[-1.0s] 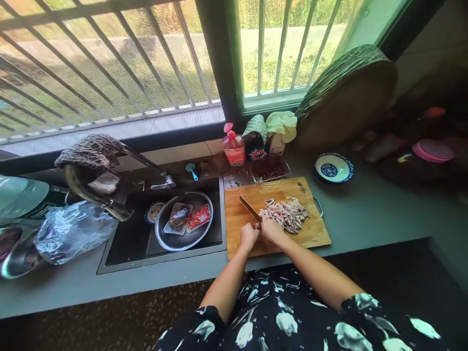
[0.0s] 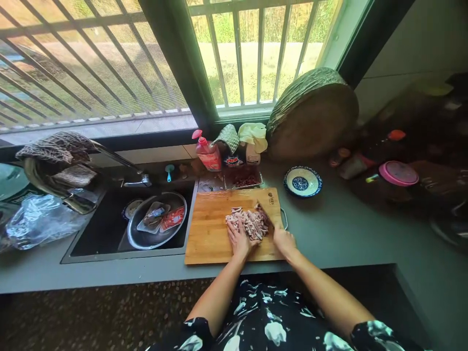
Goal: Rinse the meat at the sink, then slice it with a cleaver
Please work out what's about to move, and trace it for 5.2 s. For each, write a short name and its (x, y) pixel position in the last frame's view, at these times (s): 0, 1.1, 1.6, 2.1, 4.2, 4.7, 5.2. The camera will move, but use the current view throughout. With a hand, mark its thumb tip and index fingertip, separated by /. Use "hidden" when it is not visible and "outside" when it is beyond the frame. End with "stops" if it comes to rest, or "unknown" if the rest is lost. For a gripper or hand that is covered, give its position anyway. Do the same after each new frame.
cleaver with dark red handle: (267, 219) (254, 233) (257, 232) (292, 221) (325, 200) (279, 216) (241, 229)
pile of sliced meat strips: (248, 223) (242, 221) (241, 218) (279, 196) (301, 184) (233, 238) (233, 231)
left hand: (257, 239)/(239, 219) (255, 226)/(247, 207) (257, 219)/(254, 211) (295, 201)/(293, 192) unknown
right hand: (278, 230)/(277, 230) (251, 241)/(253, 244) (253, 242)/(258, 246) (288, 223)/(290, 228) (325, 212)/(327, 218) unknown

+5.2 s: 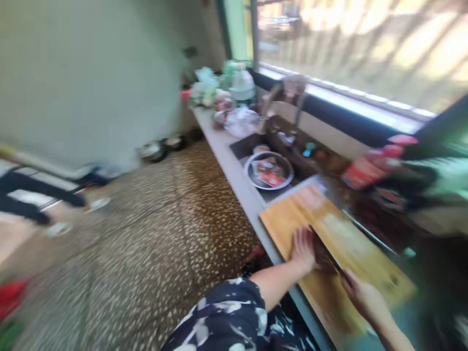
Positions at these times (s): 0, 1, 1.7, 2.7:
cleaver with dark red handle: (328, 255) (327, 267) outside (385, 300)
pile of sliced meat strips: (330, 252) (344, 246) outside outside
left hand: (330, 271)/(314, 235) (346, 254)/(350, 249) outside (452, 260)/(437, 256)
right hand: (341, 277)/(341, 275) (321, 270)/(316, 274) outside (401, 342)/(402, 332)

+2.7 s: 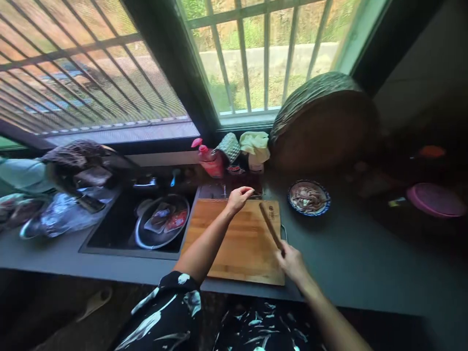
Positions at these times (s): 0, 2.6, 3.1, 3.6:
cleaver with dark red handle: (271, 229) (240, 235) stops

